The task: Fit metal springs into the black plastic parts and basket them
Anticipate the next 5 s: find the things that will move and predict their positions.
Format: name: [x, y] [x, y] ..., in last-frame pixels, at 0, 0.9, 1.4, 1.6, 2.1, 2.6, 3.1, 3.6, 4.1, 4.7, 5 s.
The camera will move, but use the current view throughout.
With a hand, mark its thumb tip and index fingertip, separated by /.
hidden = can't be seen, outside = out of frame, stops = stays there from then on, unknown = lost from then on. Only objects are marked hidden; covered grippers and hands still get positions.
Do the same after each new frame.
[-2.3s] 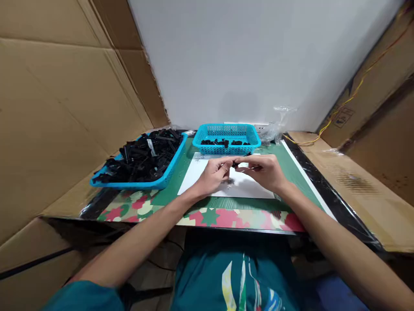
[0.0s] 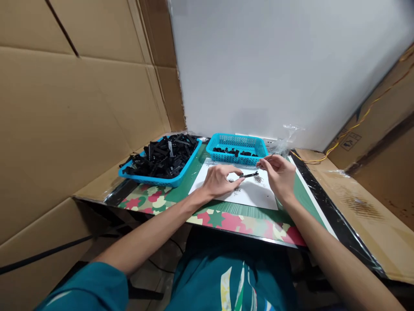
black plastic part: [248, 175] [225, 148] hidden hidden hidden hidden hidden hidden hidden hidden hidden
black plastic part: hidden hidden hidden hidden hidden hidden [202, 126] [249, 163] [244, 169] stops
left hand: [242, 177]/[241, 174] [225, 149]/[227, 147] [203, 133]/[206, 132] [187, 144]/[187, 141] [184, 143]/[180, 141] [181, 140]/[180, 138] [200, 125]/[200, 123] [253, 154]/[251, 152] [252, 160]/[255, 162] [257, 164]/[253, 168] [258, 166]/[254, 170]
right hand: [261, 159]/[261, 163] [265, 159]/[265, 163] [272, 164]/[266, 168] [271, 169]/[268, 173] [265, 176]/[266, 178] [265, 174]/[266, 178] [264, 177]/[264, 180] [262, 175]/[263, 177] [262, 166]/[265, 170] [255, 166]/[253, 170] [255, 167]/[257, 170]

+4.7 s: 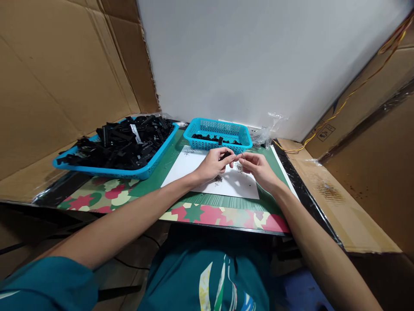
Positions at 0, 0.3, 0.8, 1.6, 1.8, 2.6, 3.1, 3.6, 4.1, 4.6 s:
black plastic part: [227, 156] [227, 158] [230, 152] [234, 168] [232, 172] [233, 176] [233, 176] [233, 176] [234, 176] [230, 158]
left hand: [239, 155]/[235, 160] [240, 158]/[236, 162] [233, 155]/[237, 149] [236, 171]/[239, 168] [236, 177]/[238, 175] [235, 181]/[239, 180] [235, 181]/[238, 183] [235, 180]/[234, 185] [236, 182]/[235, 185] [235, 162]/[236, 158]
right hand: [238, 158]/[235, 162] [237, 159]/[239, 162] [243, 156]/[245, 160] [245, 164]/[247, 169] [244, 172]/[247, 176] [245, 174]/[245, 178] [244, 174]/[244, 179] [248, 160]/[248, 163] [242, 164]/[248, 169] [244, 157]/[247, 162]

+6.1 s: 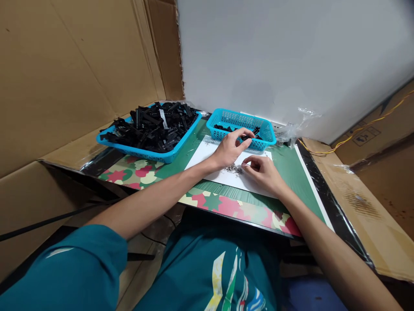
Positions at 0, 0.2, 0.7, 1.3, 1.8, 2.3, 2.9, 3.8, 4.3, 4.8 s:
black plastic part: [250, 135] [250, 135] [250, 136] [249, 135] [258, 140] [260, 141] [259, 145] [258, 147] [258, 147] [254, 152]
left hand: [252, 140]/[255, 140] [252, 140]/[254, 140] [252, 141]/[255, 140] [250, 138]/[254, 140] [258, 149]/[253, 141] [260, 151]/[252, 147] [253, 151]/[251, 150] [251, 153]/[250, 151] [254, 157]/[250, 152] [260, 156]/[254, 152]
right hand: [244, 165]/[242, 168] [245, 168]/[243, 170] [242, 167]/[239, 168] [240, 165]/[237, 165] [265, 146]/[263, 150] [262, 153]/[255, 154] [261, 156]/[253, 158] [260, 157]/[252, 159] [258, 157]/[252, 157] [263, 157]/[259, 157]

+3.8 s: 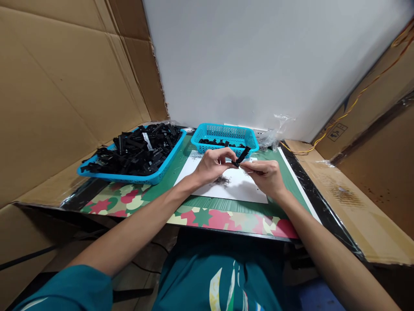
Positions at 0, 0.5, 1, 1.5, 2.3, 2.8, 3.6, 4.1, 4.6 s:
black plastic part: [241, 157] [241, 157] [238, 163] [247, 178] [246, 180] [245, 181] [207, 126] [205, 139] hidden
left hand: [236, 164]/[235, 162] [239, 168]/[235, 163] [243, 166]/[238, 162] [241, 178]/[242, 175] [240, 182]/[241, 182] [240, 184]/[241, 186] [208, 129]/[207, 126] [205, 138]/[205, 136] [198, 133]/[200, 134]
right hand: [244, 167]/[238, 170] [242, 167]/[237, 168] [248, 166]/[244, 167] [259, 155]/[252, 159] [238, 167]/[247, 171] [238, 169]/[246, 174] [258, 155]/[256, 159] [259, 165]/[254, 170] [255, 177]/[255, 179]

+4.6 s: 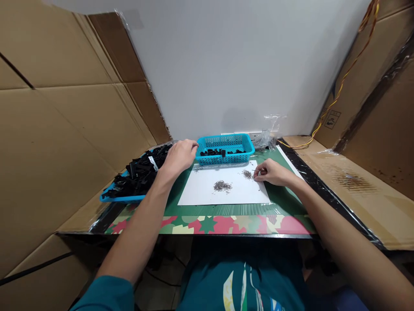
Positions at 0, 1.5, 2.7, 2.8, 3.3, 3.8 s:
black plastic part: hidden [148, 144] [238, 187] stops
left hand: [196, 147]/[199, 148] [146, 131]/[150, 131] [242, 193]/[243, 189] [241, 192]/[242, 189] [241, 193]/[241, 188] [241, 193]/[239, 188]
right hand: [257, 179]/[257, 181] [249, 166]/[252, 169] [244, 181]/[248, 183] stops

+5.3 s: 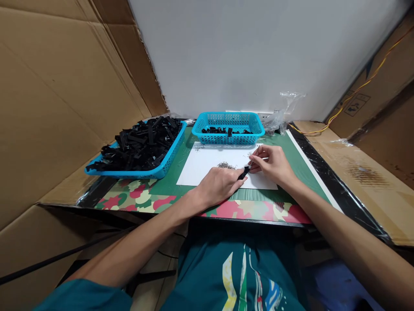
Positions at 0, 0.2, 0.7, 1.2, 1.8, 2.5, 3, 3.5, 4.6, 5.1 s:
black plastic part: [244, 173] [242, 170] [220, 155] [223, 149] [231, 151] [228, 149] [226, 146] [224, 147] [228, 147] [228, 148]
left hand: [244, 179]/[242, 176] [244, 176]/[243, 173] [220, 159]/[223, 148] [220, 159]/[229, 157] [237, 150]/[236, 160] [231, 149]/[227, 159] [229, 148]/[227, 156] [228, 149]/[226, 155] [231, 161]/[229, 141] [228, 161]/[230, 139]
right hand: [245, 156]/[255, 160] [245, 155]/[253, 159] [237, 161]/[237, 163] [235, 159]/[237, 162] [235, 157]/[235, 153] [232, 155]/[228, 158] [229, 152]/[226, 155] [228, 152]/[229, 157] [236, 157]/[230, 159] [237, 159]/[231, 161]

